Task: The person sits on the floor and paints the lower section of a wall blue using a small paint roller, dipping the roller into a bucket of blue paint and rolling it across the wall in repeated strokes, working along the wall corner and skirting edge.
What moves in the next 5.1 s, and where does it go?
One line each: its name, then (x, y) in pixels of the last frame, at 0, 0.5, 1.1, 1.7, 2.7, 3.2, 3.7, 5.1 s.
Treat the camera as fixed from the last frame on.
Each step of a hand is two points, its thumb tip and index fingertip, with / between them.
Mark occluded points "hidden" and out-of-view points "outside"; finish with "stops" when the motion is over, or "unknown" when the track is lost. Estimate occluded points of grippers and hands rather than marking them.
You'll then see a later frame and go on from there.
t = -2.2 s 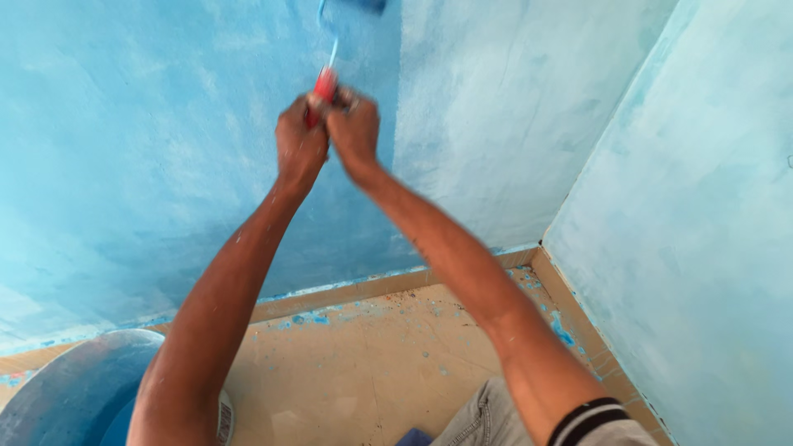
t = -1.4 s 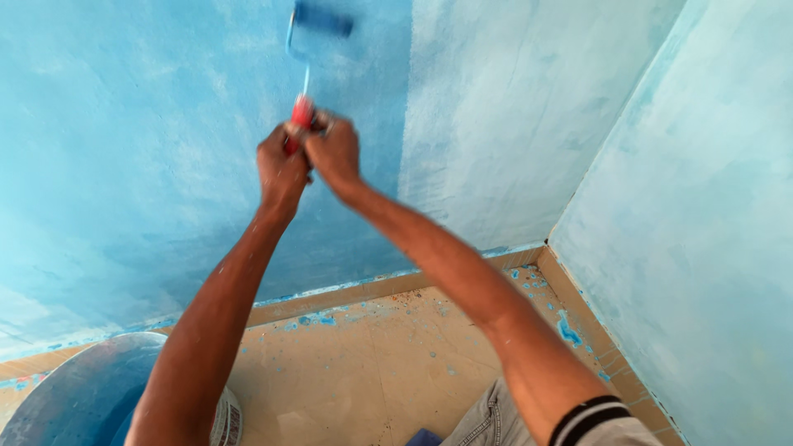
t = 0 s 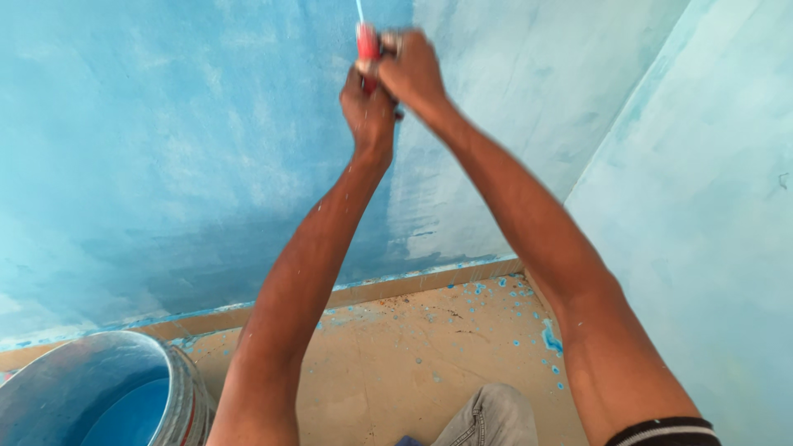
small paint roller with red handle: (364, 27) (389, 93) (289, 96) (327, 69) (284, 131) (270, 132) (236, 66) (180, 69)
left hand: (385, 75)/(384, 62) (408, 132)/(410, 123) (286, 143)/(289, 136) (348, 120)/(349, 107) (295, 182)/(295, 162) (283, 181)/(287, 163) (251, 111)/(255, 109) (202, 104)/(212, 100)
right hand: (359, 61)/(367, 60) (388, 128)/(394, 121) (271, 125)/(276, 128) (327, 106)/(336, 103) (274, 165)/(284, 157) (262, 165)/(271, 157) (230, 89)/(244, 96) (175, 86)/(193, 90)

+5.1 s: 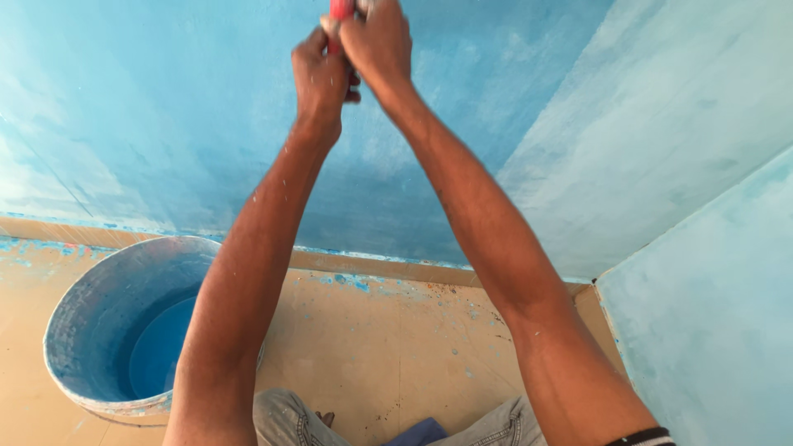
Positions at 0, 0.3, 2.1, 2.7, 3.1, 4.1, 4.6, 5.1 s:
small paint roller with red handle: (341, 7) (357, 139) (320, 7) (367, 75) (271, 38) (327, 194) (352, 128) (375, 122)
left hand: (347, 48)/(356, 47) (362, 179)/(368, 165) outside (391, 102)/(397, 92) (281, 43)/(304, 55) (330, 210)/(334, 207) (350, 155)/(351, 149) (353, 159)/(357, 151)
right hand: (331, 23)/(344, 32) (345, 164)/(355, 155) unknown

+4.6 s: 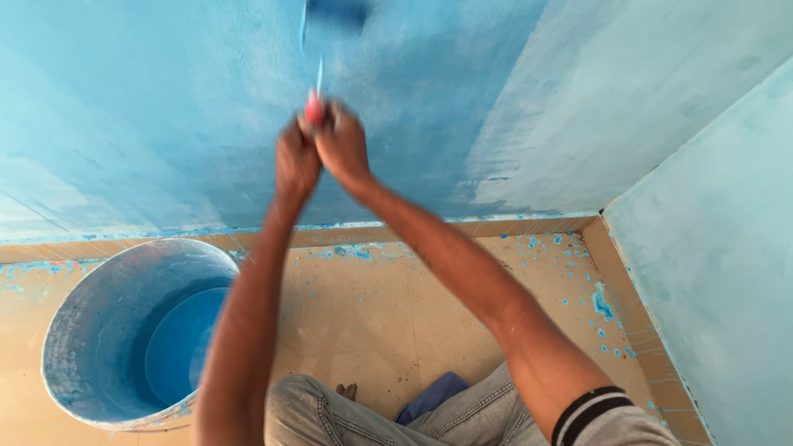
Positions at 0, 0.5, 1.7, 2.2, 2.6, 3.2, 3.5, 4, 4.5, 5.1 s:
small paint roller with red handle: (318, 84) (343, 73) (392, 195) (473, 13) (442, 162) (426, 183) (409, 226) (220, 314) (156, 337) (191, 345)
left hand: (322, 115)/(322, 109) (327, 120)/(329, 110) (402, 214)/(404, 212) (488, 49)/(490, 51) (446, 186)/(447, 172) (435, 190)/(429, 183) (415, 253)/(411, 244) (224, 364)/(195, 337) (150, 343)/(123, 360) (193, 345)/(170, 339)
right hand: (299, 116)/(311, 111) (319, 103)/(325, 96) (382, 218)/(389, 214) (475, 49)/(482, 43) (427, 187)/(430, 179) (412, 199)/(414, 196) (397, 249)/(400, 246) (395, 350)/(393, 324) (461, 361)/(462, 343) (471, 376)/(473, 358)

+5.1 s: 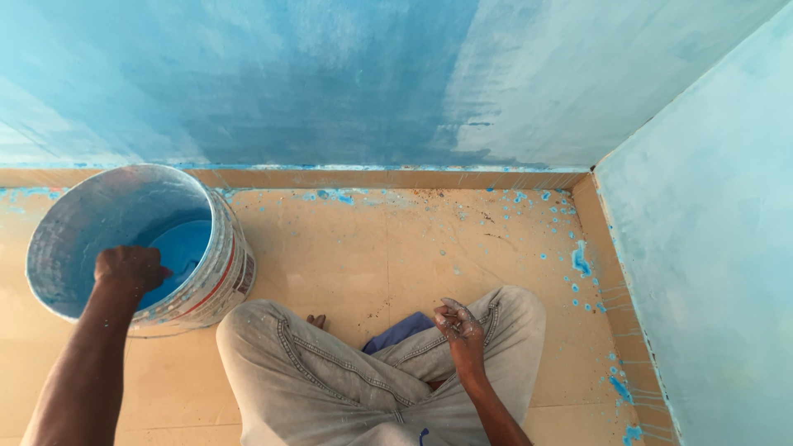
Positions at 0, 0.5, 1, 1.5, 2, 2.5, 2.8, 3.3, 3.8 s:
small paint roller with red handle: (174, 273) (130, 259) (171, 264) (63, 255) outside (19, 271) (47, 285) (56, 318) (93, 290)
left hand: (175, 273)/(154, 266) (123, 264)/(106, 264) (170, 269)/(145, 258) (40, 289)/(31, 269) outside (42, 319)/(23, 299) (75, 306)/(50, 285) (97, 316)/(85, 308) (116, 294)/(113, 292)
right hand: (437, 318)/(441, 302) (440, 319)/(444, 302) (470, 343)/(477, 325) (480, 348)/(486, 328) (498, 363)/(504, 343) (483, 360)/(489, 340) (475, 347)/(479, 329) (463, 329)/(467, 312) (460, 322)/(463, 307)

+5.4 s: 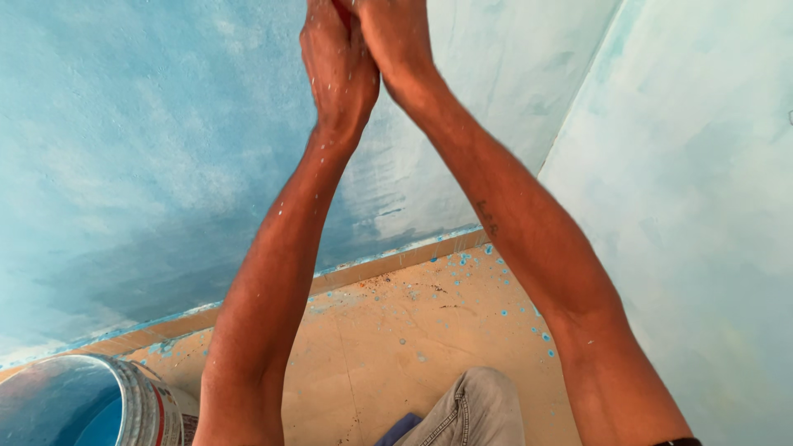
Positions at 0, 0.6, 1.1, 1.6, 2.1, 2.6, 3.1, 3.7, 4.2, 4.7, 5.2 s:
small paint roller with red handle: (343, 6) (355, 94) (374, 229) (379, 272) (376, 289) (371, 285) (370, 269) (364, 231) (356, 191) (335, 117) outside
left hand: (359, 4)/(357, 1) (371, 136)/(351, 111) (384, 254)/(369, 235) (390, 298)/(377, 280) (389, 311)/(373, 294) (385, 308)/(371, 294) (382, 294)/(368, 279) (379, 262)/(362, 245) (373, 228)/(359, 209) (358, 164)/(339, 140) (339, 55)/(309, 17)
right hand: outside (357, 126)/(354, 114) (376, 253)/(375, 242) (380, 296)/(378, 288) (376, 306)/(374, 301) (373, 304)/(371, 299) (372, 291)/(370, 283) (369, 258)/(366, 249) (361, 221)/(358, 211) (341, 153)/(338, 142) (312, 38)/(309, 24)

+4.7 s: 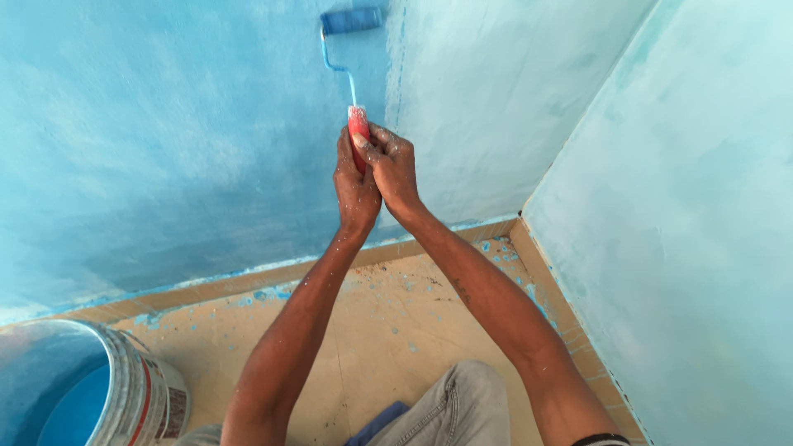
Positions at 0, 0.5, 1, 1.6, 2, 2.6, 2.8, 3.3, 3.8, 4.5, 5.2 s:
small paint roller with red handle: (354, 98) outside (342, 51) (316, 193) (304, 223) (374, 151) (353, 198) (325, 239) (402, 138) (321, 257) (364, 238)
left hand: (374, 148)/(356, 122) (369, 34)/outside (359, 67)/(331, 25) (315, 236)/(304, 209) (300, 260)/(290, 235) (373, 196)/(363, 170) (351, 236)/(338, 207) (321, 271)/(316, 248) (406, 183)/(395, 157) (318, 287)/(309, 265) (357, 269)/(351, 241)
right hand: (357, 136)/(354, 124) (344, 12)/outside (346, 54)/(345, 56) (312, 228)/(314, 215) (297, 252)/(295, 242) (368, 185)/(366, 172) (346, 228)/(346, 218) (319, 265)/(316, 254) (399, 173)/(397, 161) (313, 280)/(310, 272) (356, 261)/(357, 252)

